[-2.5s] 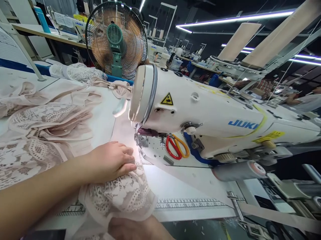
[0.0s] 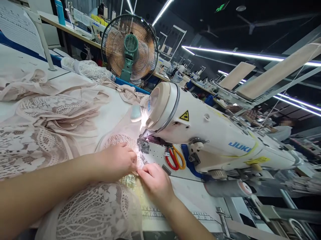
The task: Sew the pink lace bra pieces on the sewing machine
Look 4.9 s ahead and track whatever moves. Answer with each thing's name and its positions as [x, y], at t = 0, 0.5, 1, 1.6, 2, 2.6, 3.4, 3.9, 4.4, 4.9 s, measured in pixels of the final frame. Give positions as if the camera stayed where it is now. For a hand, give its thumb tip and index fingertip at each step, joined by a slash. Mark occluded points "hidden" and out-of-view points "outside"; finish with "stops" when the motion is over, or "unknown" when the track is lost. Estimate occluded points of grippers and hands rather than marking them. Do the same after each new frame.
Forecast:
pink lace bra piece: [103, 197] [107, 192] [108, 188] [106, 185] [105, 185] [107, 180] [56, 226] [101, 186] [112, 188] [111, 190]
small grey metal blade: [167, 170] [167, 170] [167, 170] [167, 170] [167, 170] [167, 170] [167, 170] [166, 168] [165, 166] [154, 173]
left hand: [128, 176]/[132, 174] [127, 168]/[130, 168] unknown
right hand: [143, 173]/[138, 174] [141, 172]/[137, 162] [141, 173]/[138, 162] [142, 175]/[138, 164] [142, 175]/[137, 166] [140, 173]/[135, 169] [141, 172]/[136, 170] [173, 166]/[167, 164] [167, 168]/[165, 169] [156, 170]/[156, 174]

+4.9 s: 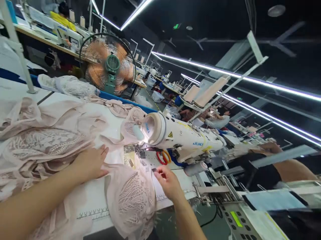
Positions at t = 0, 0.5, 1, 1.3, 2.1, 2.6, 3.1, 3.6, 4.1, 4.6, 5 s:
pink lace bra piece: [129, 193] [130, 187] [135, 188] [135, 184] [142, 179] [141, 179] [138, 185] [134, 195] [134, 199] [134, 202] [134, 202]
small grey metal blade: [154, 171] [121, 192] [132, 198] [130, 195] [102, 182] [104, 179] [106, 179] [107, 167] [104, 164] [99, 168] [102, 168]
left hand: [104, 168]/[105, 149] [97, 158]/[100, 149] [107, 164]/[110, 155] [98, 158]/[93, 156] unknown
right hand: [156, 168]/[156, 171] [125, 196]/[123, 199] [135, 200]/[133, 205] [135, 197]/[133, 202] [102, 186]/[100, 182] [104, 184]/[102, 179] [110, 184]/[110, 187] [111, 169]/[113, 173] [109, 165]/[107, 169] [106, 168]/[104, 170] [110, 170]/[108, 174]

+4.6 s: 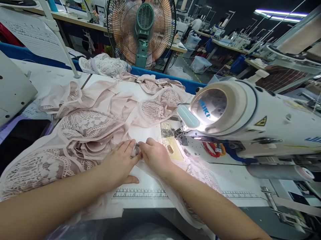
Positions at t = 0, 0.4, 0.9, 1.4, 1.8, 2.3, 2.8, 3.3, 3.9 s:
pink lace bra piece: [176, 193] [176, 194] [178, 195] [178, 196] [178, 195] [179, 192] [168, 192] stops
small grey metal blade: [137, 149] [140, 150] [147, 152] [145, 150] [144, 149] [154, 151] [147, 149] [133, 150] [140, 150]
left hand: [137, 181]/[140, 153] [136, 181]/[141, 153] [135, 180]/[143, 153] [134, 179]/[141, 152] [134, 179]/[140, 152] [133, 172]/[135, 147] [136, 174]/[138, 150] [133, 182]/[136, 154] [131, 182]/[138, 153]
right hand: [143, 150]/[142, 151] [148, 152]/[145, 156] [158, 158]/[152, 158] [153, 154]/[149, 154] [152, 153]/[147, 154] [160, 153]/[157, 157] [152, 152]/[150, 155] [139, 153]/[137, 150] [148, 154]/[144, 153]

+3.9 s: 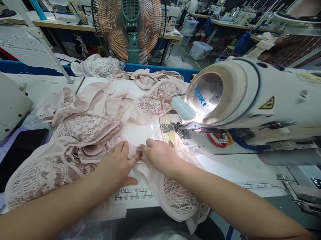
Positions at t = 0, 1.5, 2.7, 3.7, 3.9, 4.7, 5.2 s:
small grey metal blade: [139, 149] [141, 150] [142, 149] [142, 149] [145, 149] [161, 151] [156, 151]
left hand: [133, 182]/[138, 153] [141, 187]/[142, 154] [138, 185]/[141, 153] [137, 184]/[141, 153] [136, 184]/[142, 154] [133, 180]/[138, 152] [152, 168]/[147, 152]
right hand: [148, 153]/[144, 152] [149, 152]/[146, 153] [150, 151]/[147, 151] [151, 151]/[147, 152] [154, 152]/[149, 152] [166, 152]/[165, 159] [161, 152]/[161, 160]

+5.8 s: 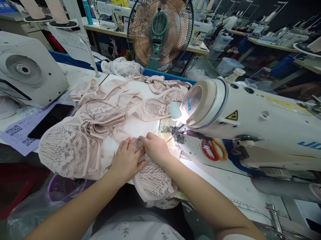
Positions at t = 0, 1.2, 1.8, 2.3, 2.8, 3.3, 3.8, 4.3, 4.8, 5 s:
pink lace bra piece: [151, 177] [151, 172] [152, 173] [152, 170] [153, 172] [149, 172] [152, 171] stops
small grey metal blade: [138, 143] [150, 140] [143, 144] [156, 141] [152, 144] [154, 145] [149, 140] [152, 141] [156, 142] [153, 142]
left hand: [144, 161]/[143, 145] [137, 153]/[142, 145] [139, 154]/[148, 146] [140, 154]/[149, 146] [140, 154]/[149, 146] [141, 151]/[148, 145] [144, 151]/[150, 143] stops
right hand: [145, 143]/[140, 141] [153, 143]/[149, 139] [150, 143]/[146, 142] [167, 146]/[159, 144] [161, 148]/[157, 149] [158, 147]/[158, 152] [155, 141]/[152, 143] [161, 144]/[156, 143] [162, 145]/[158, 143] [159, 144]/[156, 143]

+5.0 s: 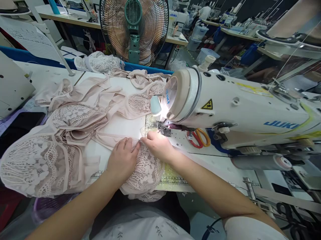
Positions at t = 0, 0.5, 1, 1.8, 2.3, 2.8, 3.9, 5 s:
pink lace bra piece: [141, 169] [142, 167] [142, 168] [142, 169] [143, 172] [140, 170] [147, 171] [149, 172]
small grey metal blade: [140, 141] [150, 136] [146, 137] [210, 157] [215, 158] stops
left hand: [133, 152]/[138, 143] [133, 152]/[138, 143] [133, 152]/[138, 143] [136, 143]/[137, 143] [141, 148]/[139, 148] [138, 145]/[139, 147] [141, 146]/[142, 146] [143, 149]/[143, 152]
right hand: [146, 141]/[143, 141] [157, 139]/[153, 141] [152, 139]/[151, 142] [212, 159]/[208, 156] [176, 156]/[171, 151] [147, 144]/[145, 145] [157, 141]/[156, 145] [168, 141]/[169, 143]

